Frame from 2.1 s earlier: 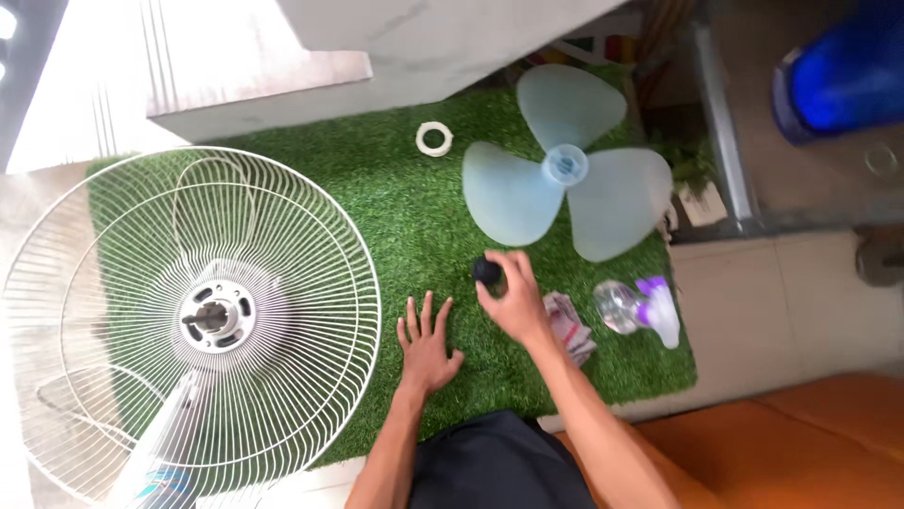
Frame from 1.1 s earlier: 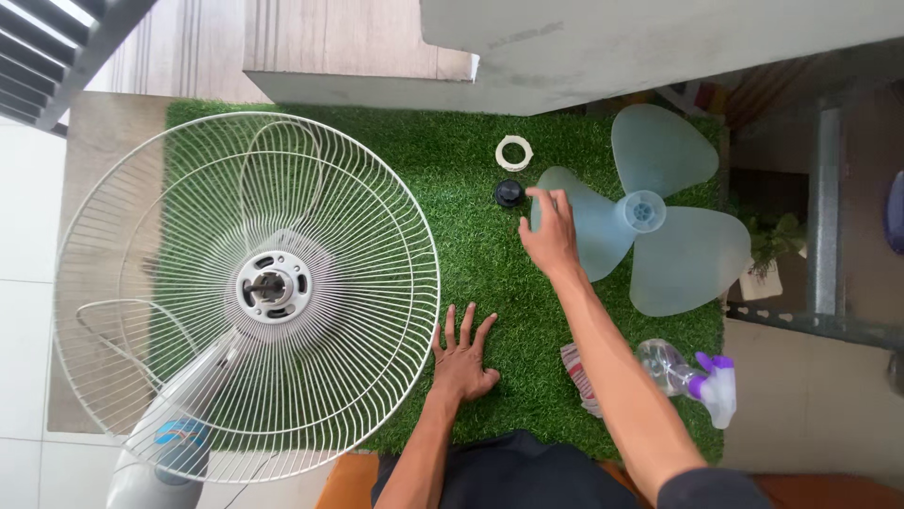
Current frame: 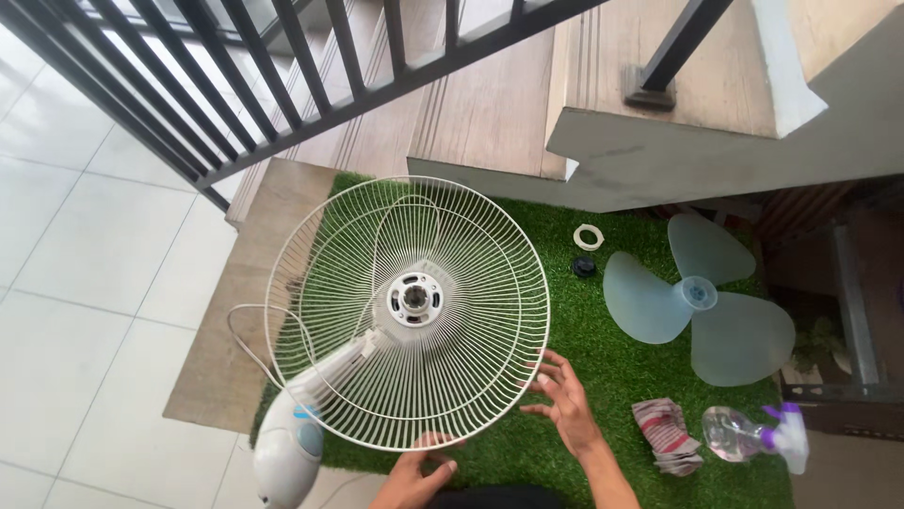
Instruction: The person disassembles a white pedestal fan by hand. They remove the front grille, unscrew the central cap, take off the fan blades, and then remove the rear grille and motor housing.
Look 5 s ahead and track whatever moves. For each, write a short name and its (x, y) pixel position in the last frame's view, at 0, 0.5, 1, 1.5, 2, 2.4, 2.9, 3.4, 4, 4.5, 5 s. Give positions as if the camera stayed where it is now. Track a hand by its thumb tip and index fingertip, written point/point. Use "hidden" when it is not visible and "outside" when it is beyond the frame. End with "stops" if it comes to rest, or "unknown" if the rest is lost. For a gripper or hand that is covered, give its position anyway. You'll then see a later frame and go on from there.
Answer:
white wire rear fan grille: (412, 303) (412, 303) (412, 303) (410, 302) (408, 302) (408, 303) (407, 303) (406, 299) (407, 284) (490, 295) (660, 329)
left hand: (450, 470)/(456, 447) (359, 461)/(378, 458) (282, 331)/(274, 309) (287, 322)/(277, 297) (286, 326)/(274, 297) (284, 326)/(273, 295) (282, 332)/(271, 299) (279, 330)/(266, 297) (265, 328)/(245, 287) (280, 318)/(300, 266) (360, 332)/(354, 293)
right hand: (541, 376)/(540, 352) (513, 360)/(526, 340) (518, 367)/(522, 350) (527, 340)/(536, 329) (522, 326)/(534, 310) (520, 329)/(532, 312) (519, 326)/(533, 310) (523, 326)/(537, 307) (533, 325)/(552, 300) (609, 384)/(636, 358) outside/(791, 507)

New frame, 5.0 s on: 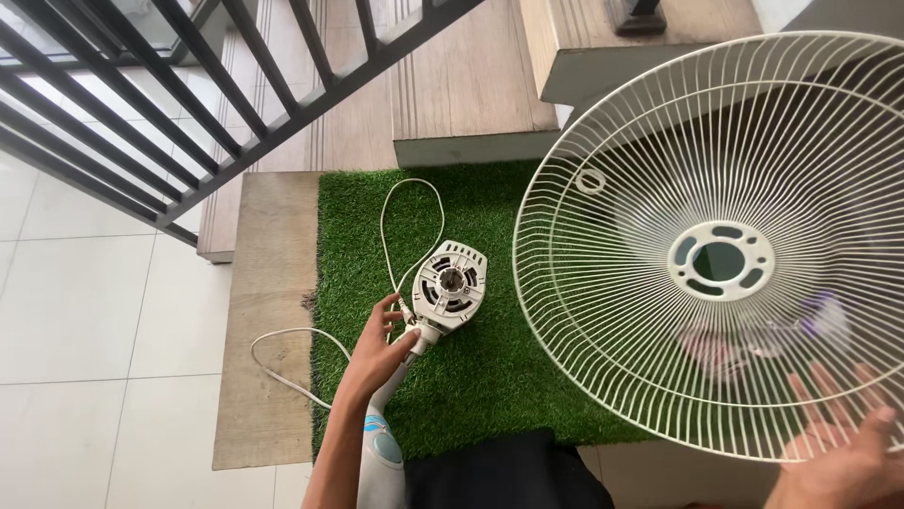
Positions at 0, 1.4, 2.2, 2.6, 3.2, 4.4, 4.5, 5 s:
white wire rear fan grille: (720, 260) (619, 259) (578, 251) (617, 264) (623, 277) (597, 301) stops
white fan body with motor: (420, 336) (405, 362) (358, 398) (399, 356) (423, 343) stops
white power cord: (394, 281) (394, 281) (394, 281) (394, 281) (394, 281) (393, 286) (386, 286) (427, 328)
left hand: (417, 334)/(396, 296) (414, 384)/(391, 326) (378, 411)/(354, 369) (411, 376)/(389, 322) (431, 369)/(414, 312) (401, 300)/(394, 298) (396, 298)/(394, 297) (419, 350)/(430, 352)
right hand: (874, 418)/(896, 395) (746, 332)/(768, 303) (699, 303)/(720, 268) (736, 328)/(761, 293) (739, 339)/(763, 313) (680, 370)/(696, 351) stops

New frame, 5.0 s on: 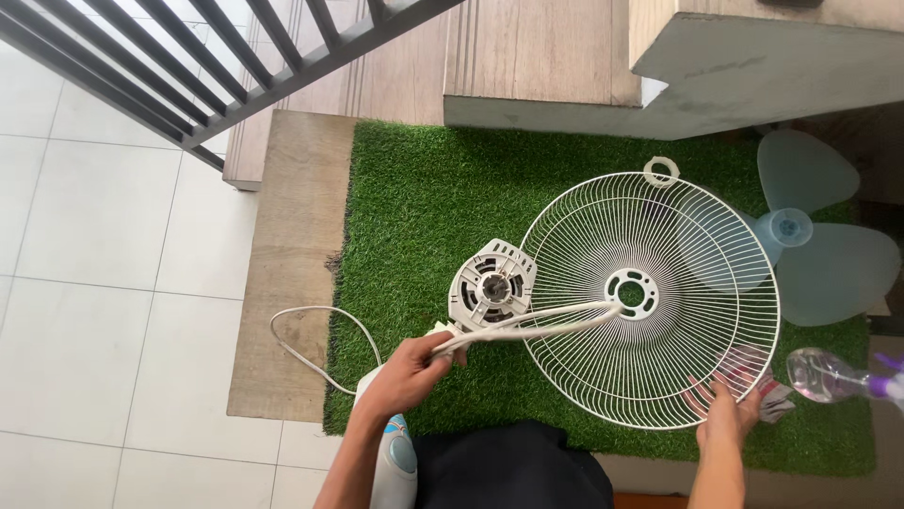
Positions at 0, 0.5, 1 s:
left hand: (448, 359)/(458, 360) (473, 347)/(445, 308) (471, 368)/(437, 295)
right hand: (714, 389)/(740, 370) (714, 387)/(736, 370) (733, 387)/(742, 366)

